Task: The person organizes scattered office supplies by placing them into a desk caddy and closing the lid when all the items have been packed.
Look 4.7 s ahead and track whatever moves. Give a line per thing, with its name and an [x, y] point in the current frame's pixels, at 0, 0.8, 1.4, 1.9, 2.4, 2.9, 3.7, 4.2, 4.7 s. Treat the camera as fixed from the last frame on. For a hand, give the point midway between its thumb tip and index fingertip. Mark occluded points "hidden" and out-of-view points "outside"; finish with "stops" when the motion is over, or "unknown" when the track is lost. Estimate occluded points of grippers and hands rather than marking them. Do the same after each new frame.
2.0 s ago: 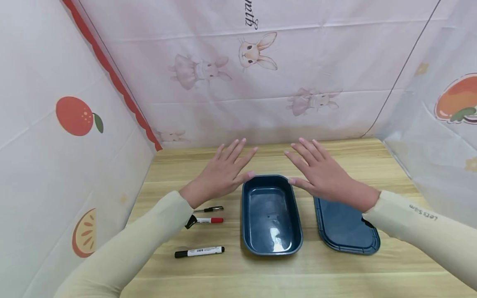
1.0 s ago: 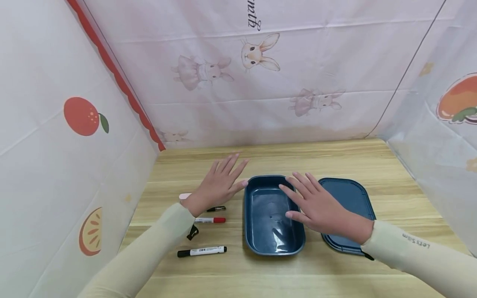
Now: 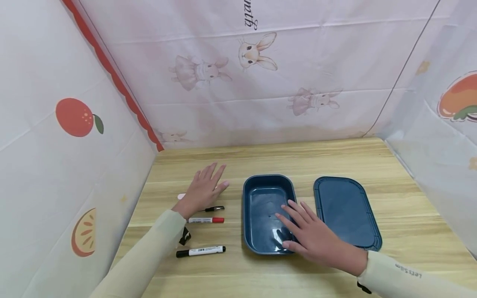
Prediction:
small pink stapler: [184, 196] [184, 196] [184, 196] [184, 196] [184, 196] [188, 197] [188, 197] [194, 189] [217, 181]
right hand: [276, 229] [273, 237] stops

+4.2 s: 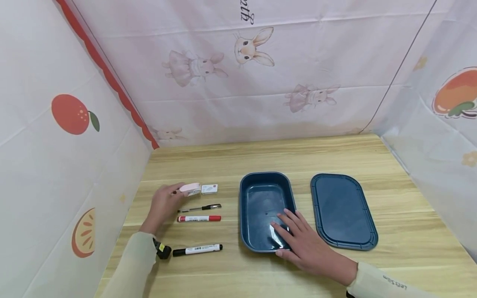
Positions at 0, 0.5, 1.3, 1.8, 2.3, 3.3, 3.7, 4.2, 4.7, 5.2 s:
small pink stapler: [190, 189] [213, 180] [240, 177] [251, 179] [258, 180] [258, 187] stops
left hand: [184, 188] [207, 180] [234, 177] [245, 177] [252, 178] [254, 184] [252, 186] [252, 188] [253, 184] [253, 178]

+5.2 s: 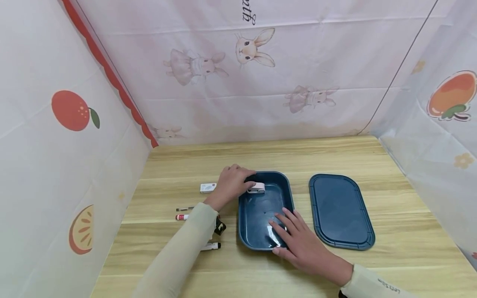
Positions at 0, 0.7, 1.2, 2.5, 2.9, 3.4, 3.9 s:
left hand: [253, 178] [236, 169] [220, 172] [199, 189] stops

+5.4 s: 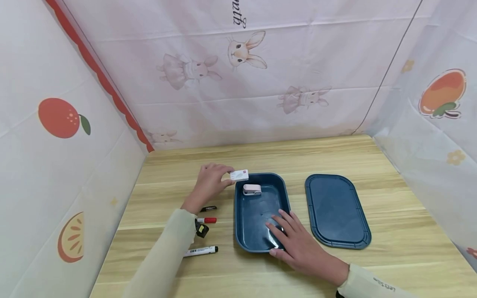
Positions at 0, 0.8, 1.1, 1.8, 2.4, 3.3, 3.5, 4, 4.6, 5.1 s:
small white staple box: [239, 175] [261, 183] [267, 184] [270, 189] stops
left hand: [232, 177] [253, 183] [258, 183] [263, 188] [262, 190] [264, 185] [261, 185] [243, 183] [216, 180] [193, 187]

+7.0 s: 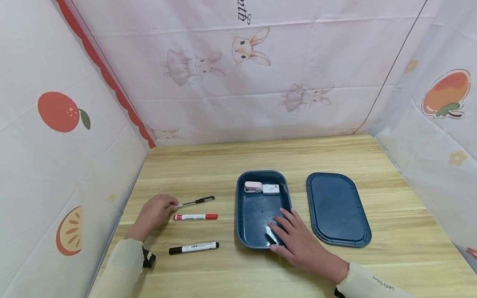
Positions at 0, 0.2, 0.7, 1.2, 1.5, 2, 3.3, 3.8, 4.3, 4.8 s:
black gel pen: [193, 203] [194, 197] [208, 187] [228, 186] [242, 186] [254, 189] [263, 192] stops
left hand: [175, 207] [177, 203] [190, 194] [210, 190] [223, 188] [235, 188] [244, 191] [246, 190] [249, 184] [240, 187]

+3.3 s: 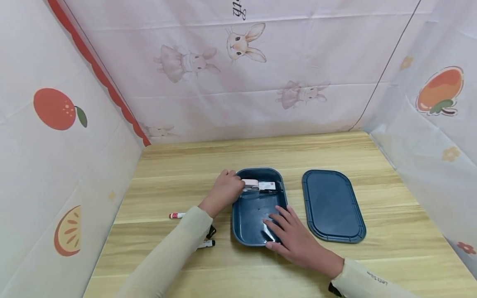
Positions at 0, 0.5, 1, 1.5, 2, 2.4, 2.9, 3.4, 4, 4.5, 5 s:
red-capped marker: [180, 215] [180, 215] [180, 215] [180, 215] [180, 215] [180, 215] [180, 215] [180, 215] [187, 210] [192, 207] [199, 196]
left hand: [240, 189] [242, 188] [245, 182] [236, 185] [221, 190] [209, 198] [191, 203] [176, 213] [171, 219] [175, 220] [180, 212]

